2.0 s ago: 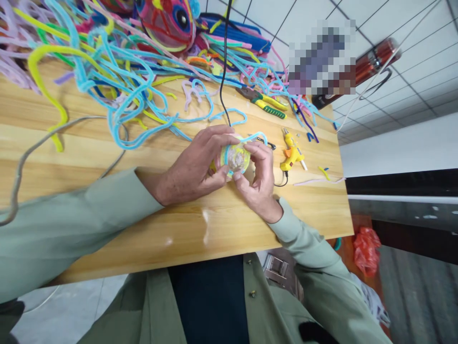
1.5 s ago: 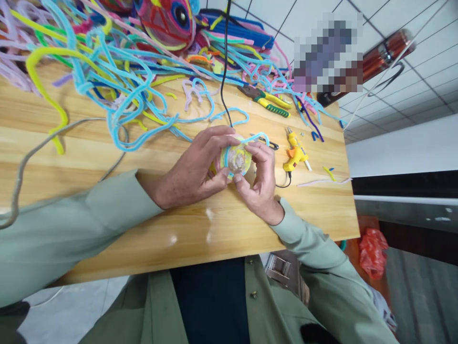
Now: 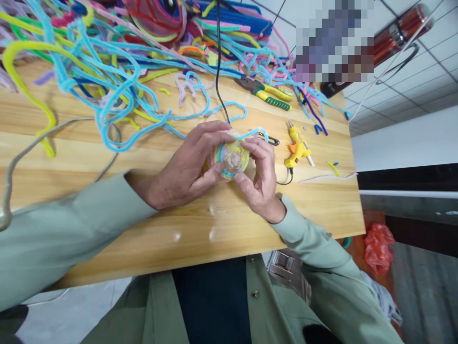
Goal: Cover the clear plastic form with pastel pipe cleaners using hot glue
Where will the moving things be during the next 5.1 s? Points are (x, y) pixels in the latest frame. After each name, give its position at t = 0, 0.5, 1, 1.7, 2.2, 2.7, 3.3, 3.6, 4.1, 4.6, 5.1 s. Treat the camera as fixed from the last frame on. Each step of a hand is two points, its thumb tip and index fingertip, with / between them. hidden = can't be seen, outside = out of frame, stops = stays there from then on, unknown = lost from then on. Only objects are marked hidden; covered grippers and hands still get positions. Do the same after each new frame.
clear plastic form wrapped in pastel pipe cleaners: (231, 158) (231, 157) (231, 158) (232, 162) (232, 163) stops
left hand: (225, 167)/(243, 143) (224, 168)/(239, 142) (226, 170)/(238, 144) (225, 172)/(241, 144) (224, 174)/(246, 148) (225, 177)/(237, 155) (224, 177)/(239, 161) (224, 177)/(238, 165) (225, 179)/(239, 164) (224, 178)/(234, 169) (222, 176)/(231, 168)
right hand: (235, 178)/(239, 146) (230, 178)/(239, 145) (230, 176)/(240, 145) (232, 177)/(242, 148) (239, 174)/(239, 147) (244, 167)/(238, 149) (249, 152)/(237, 152) (252, 151)/(237, 153) (248, 152)/(235, 155) (251, 151)/(236, 154) (254, 153)/(240, 154)

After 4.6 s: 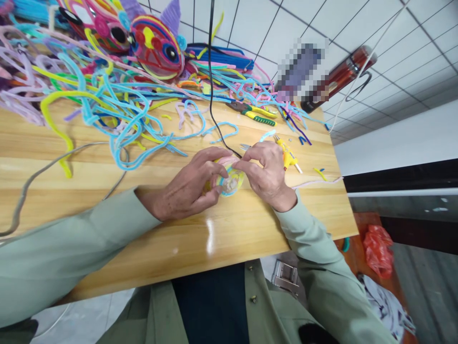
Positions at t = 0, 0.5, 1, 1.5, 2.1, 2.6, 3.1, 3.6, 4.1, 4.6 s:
left hand: (220, 188)/(228, 179) (219, 186)/(226, 179) (219, 184)/(225, 175) (218, 182)/(225, 170) (220, 175)/(225, 162) (222, 178)/(225, 160) (220, 178)/(224, 157) (219, 176)/(223, 154) stops
right hand: (242, 163)/(229, 167) (244, 165)/(233, 167) (245, 167)/(231, 166) (225, 203)/(227, 160) (220, 197)/(228, 163) (220, 196)/(227, 162) (218, 196)/(226, 160) (217, 193)/(225, 158) (220, 189)/(227, 158) (222, 192)/(231, 157)

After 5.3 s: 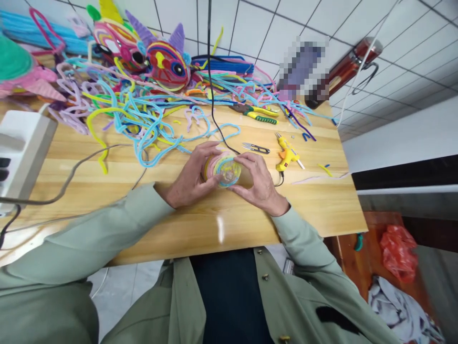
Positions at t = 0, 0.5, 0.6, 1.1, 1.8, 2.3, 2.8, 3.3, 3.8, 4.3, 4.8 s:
clear plastic form wrapped in pastel pipe cleaners: (225, 169) (224, 170) (223, 170) (224, 170) (222, 167) (222, 168) (224, 161) stops
left hand: (223, 178)/(222, 153) (221, 179)/(223, 153) (218, 173)/(222, 153) (219, 172)/(222, 151) (221, 175)/(219, 142) (223, 175)/(219, 144) (223, 172)/(224, 143) (221, 171)/(221, 143) (222, 169)/(220, 141) (222, 171)/(222, 144) (224, 173)/(224, 146)
right hand: (226, 186)/(230, 157) (227, 187)/(230, 159) (227, 188)/(230, 159) (226, 188)/(228, 159) (220, 182)/(224, 155) (223, 183)/(225, 156) (238, 170)/(229, 155) (237, 155)/(234, 154) (240, 154)/(235, 157) (239, 155)/(232, 157) (230, 158)/(231, 159)

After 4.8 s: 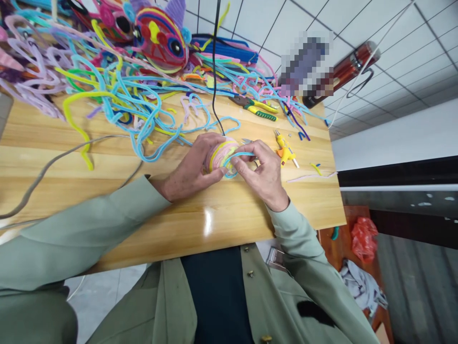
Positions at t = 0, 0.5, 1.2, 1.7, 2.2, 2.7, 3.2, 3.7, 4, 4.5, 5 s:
left hand: (226, 172)/(229, 143) (227, 173)/(230, 144) (229, 173)/(230, 144) (226, 174)/(230, 145) (226, 174)/(231, 145) (225, 172)/(231, 144) (228, 177)/(229, 143) (227, 175)/(230, 143) (227, 175)/(235, 145) (223, 172)/(234, 151) (223, 173)/(235, 152)
right hand: (234, 157)/(235, 157) (231, 159)/(237, 161) (240, 153)/(245, 157) (236, 155)/(241, 161) (233, 156)/(238, 162) (237, 154)/(238, 160) (236, 155)/(237, 159) (241, 152)/(241, 155) (239, 153)/(240, 156) stops

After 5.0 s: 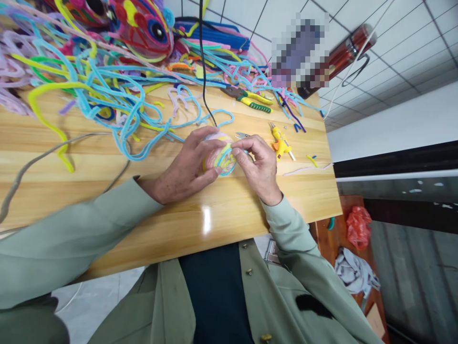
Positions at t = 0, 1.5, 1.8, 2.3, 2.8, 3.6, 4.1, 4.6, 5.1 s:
left hand: (217, 169)/(228, 146) (213, 156)/(219, 137) (214, 159)/(221, 138) (216, 162)/(222, 139) (215, 162)/(223, 142) (214, 164)/(228, 140) (217, 166)/(227, 142) (217, 168)/(225, 143) (216, 166)/(224, 147)
right hand: (232, 149)/(230, 151) (225, 164)/(231, 143) (220, 163)/(228, 140) (220, 164)/(224, 139) (226, 164)/(209, 154) (224, 169)/(209, 156) (223, 168)/(208, 158) (285, 149)/(283, 159) (277, 151)/(278, 160)

